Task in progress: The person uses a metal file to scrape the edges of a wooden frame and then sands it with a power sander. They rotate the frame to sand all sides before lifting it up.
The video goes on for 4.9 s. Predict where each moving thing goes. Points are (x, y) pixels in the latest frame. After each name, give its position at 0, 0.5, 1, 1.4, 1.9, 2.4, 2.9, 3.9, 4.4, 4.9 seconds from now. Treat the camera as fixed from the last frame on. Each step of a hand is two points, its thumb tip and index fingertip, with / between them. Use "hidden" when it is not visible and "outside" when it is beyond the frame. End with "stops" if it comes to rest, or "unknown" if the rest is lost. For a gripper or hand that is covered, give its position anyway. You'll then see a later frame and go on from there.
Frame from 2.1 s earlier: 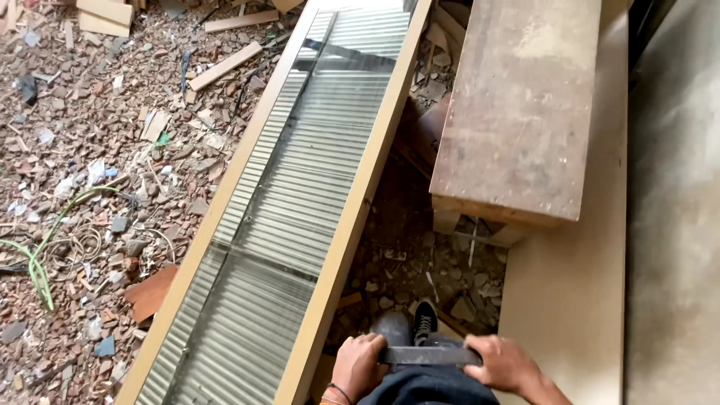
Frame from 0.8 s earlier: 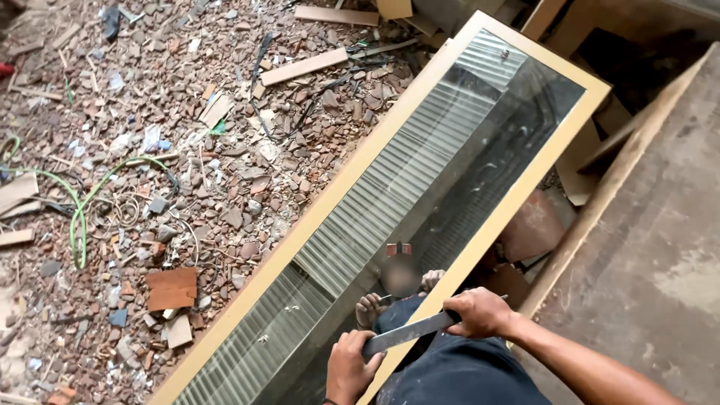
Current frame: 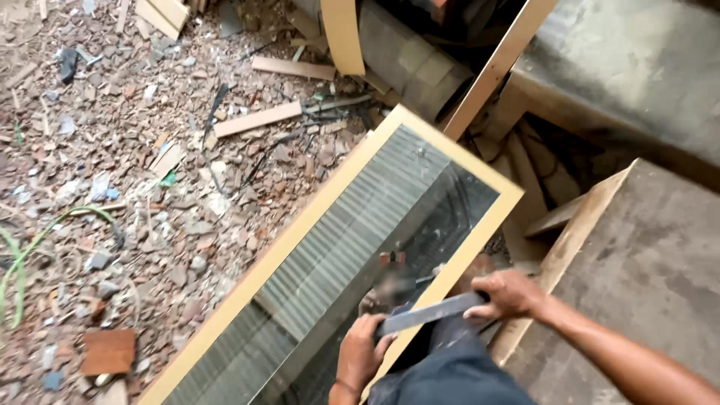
flat metal file: (434, 312) (485, 235) (513, 161) (487, 141) (446, 116) (430, 117) (415, 125) (400, 107) (396, 112) (395, 120)
left hand: (394, 336)/(384, 319) (401, 304)/(387, 296) (467, 255)/(436, 246) (465, 208)/(430, 199) (452, 143)/(421, 152) (452, 136)/(421, 156) (454, 137)/(421, 158) (403, 115)/(377, 118) (393, 116)/(372, 122) (391, 116)/(372, 122)
right hand: (467, 316)/(479, 290) (517, 235)/(531, 222) (542, 153)/(554, 143) (512, 135)/(520, 123) (460, 98)/(456, 88) (439, 101)/(432, 89) (425, 105)/(416, 100) (416, 81)/(407, 97) (411, 89)/(404, 103) (412, 95)/(413, 106)

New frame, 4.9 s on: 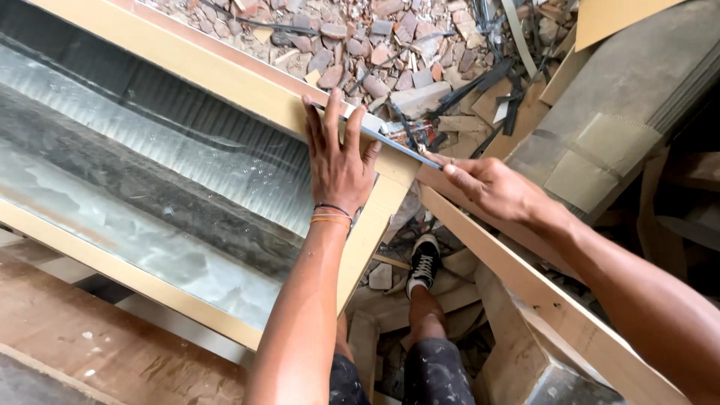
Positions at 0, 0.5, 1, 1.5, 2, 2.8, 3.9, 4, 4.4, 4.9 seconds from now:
flat metal file: (396, 146) (409, 146) (399, 143) (403, 150) (398, 136) (480, 153) (365, 208) (380, 218) (355, 229) (361, 270)
left hand: (383, 138)/(361, 102) (389, 144)/(374, 109) (381, 139)/(362, 107) (383, 142)/(365, 109) (383, 144)/(365, 104) (481, 278)/(473, 276) (336, 276)/(316, 239) (332, 273)/(313, 235) (333, 264)/(313, 227) (322, 262)/(298, 226)
right hand: (448, 170)/(437, 172) (458, 175)/(440, 161) (449, 167)/(431, 155) (454, 169)/(436, 157) (427, 165)/(417, 142) (501, 219)/(491, 209) (393, 265)/(393, 228) (410, 274)/(412, 237) (385, 279)/(383, 243) (388, 323)/(388, 289)

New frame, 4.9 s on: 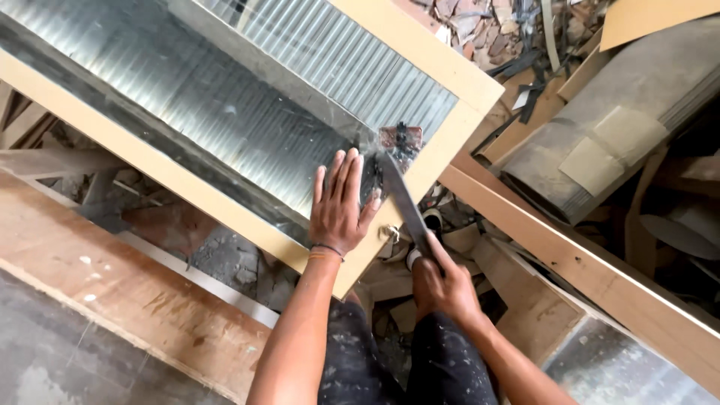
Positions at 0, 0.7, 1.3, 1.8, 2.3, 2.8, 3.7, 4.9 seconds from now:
flat metal file: (407, 210) (371, 230) (374, 259) (355, 272) (350, 265) (388, 252) (405, 287) (297, 288)
left hand: (378, 193)/(357, 152) (339, 241)/(306, 204) (340, 244)/(300, 202) (342, 244)/(294, 204) (342, 241)/(293, 201) (338, 249)/(323, 218) (319, 288)/(324, 272) (238, 276)/(265, 259)
right hand: (428, 264)/(434, 230) (386, 273)/(394, 244) (383, 299)/(388, 268) (360, 293)/(364, 262) (364, 297)/(365, 267) (402, 292)/(408, 257) (406, 361)/(431, 317) (274, 337)/(307, 317)

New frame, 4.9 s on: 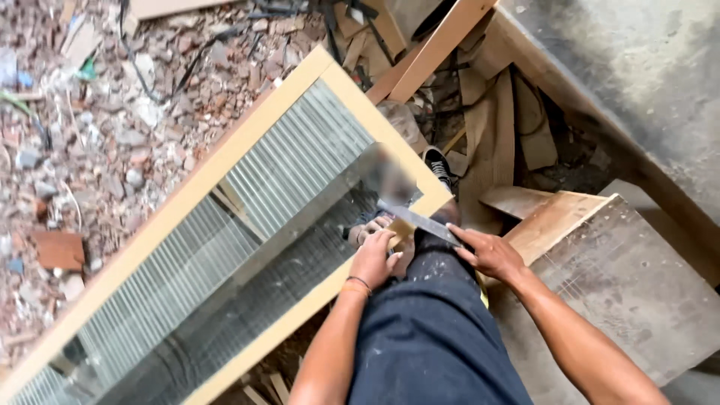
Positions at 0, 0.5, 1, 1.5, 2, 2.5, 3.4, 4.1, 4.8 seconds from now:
flat metal file: (425, 224) (446, 237) (439, 219) (434, 212) (436, 208) (429, 207) (439, 185) (432, 177) (479, 183)
left hand: (402, 260)/(396, 239) (402, 231)/(401, 207) (399, 227)/(395, 208) (396, 225)/(389, 209) (399, 221)/(390, 206) (390, 210)/(384, 195) (425, 181)/(421, 151) (418, 183)/(420, 151) (454, 199)/(452, 198)
right hand: (457, 251)/(450, 224) (461, 247)/(478, 239) (454, 226)/(478, 217) (454, 223)/(475, 211) (457, 215)/(482, 203) (453, 212)/(472, 200) (462, 205)/(453, 193) (456, 198)/(446, 187) (476, 216)/(472, 212)

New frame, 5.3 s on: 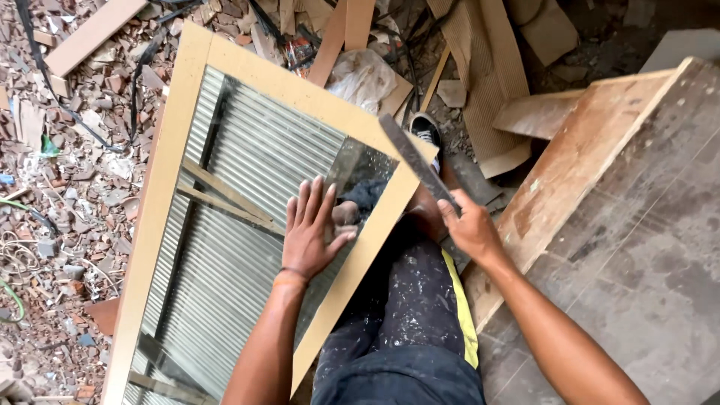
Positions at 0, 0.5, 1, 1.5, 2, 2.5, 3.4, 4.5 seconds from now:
flat metal file: (422, 169) (430, 169) (414, 192) (392, 203) (372, 210) (365, 233) (359, 284) (321, 318)
left hand: (351, 233)/(331, 186) (349, 282)/(319, 221) (350, 286)/(323, 220) (335, 313)/(307, 258) (334, 317)/(306, 258) (336, 319)/(307, 261) (303, 372)/(275, 325) (293, 393)/(273, 361)
right hand: (441, 199)/(445, 201) (440, 203)/(441, 200) (418, 223)/(420, 219) (403, 239)/(409, 237) (385, 245)/(389, 244) (377, 270)/(383, 268) (367, 320)/(371, 321) (328, 348)/(334, 349)

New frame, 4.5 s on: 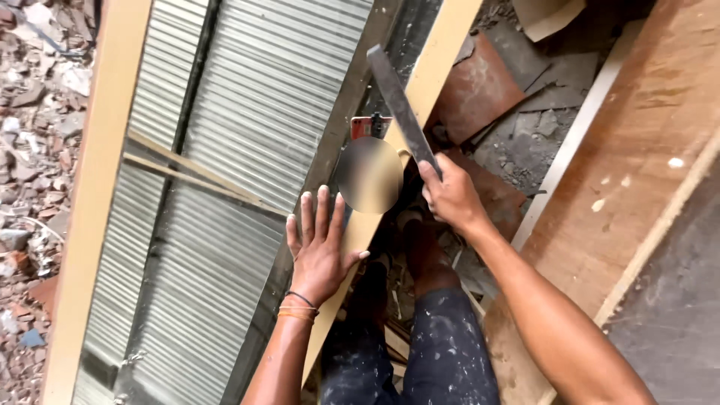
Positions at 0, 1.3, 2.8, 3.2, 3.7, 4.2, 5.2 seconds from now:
flat metal file: (407, 120) (395, 190) (361, 235) (347, 262) (352, 294) (341, 320) (305, 378)
left hand: (369, 252)/(339, 195) (332, 325)/(296, 282) (324, 348)/(279, 307) (313, 370)/(277, 334) outside/(252, 383) outside/(251, 382) outside
right hand: (421, 164)/(424, 178) (395, 231)/(396, 242) (363, 272)/(366, 281) (348, 295)/(347, 296) (350, 330)/(355, 337) (347, 359)/(351, 362) outside

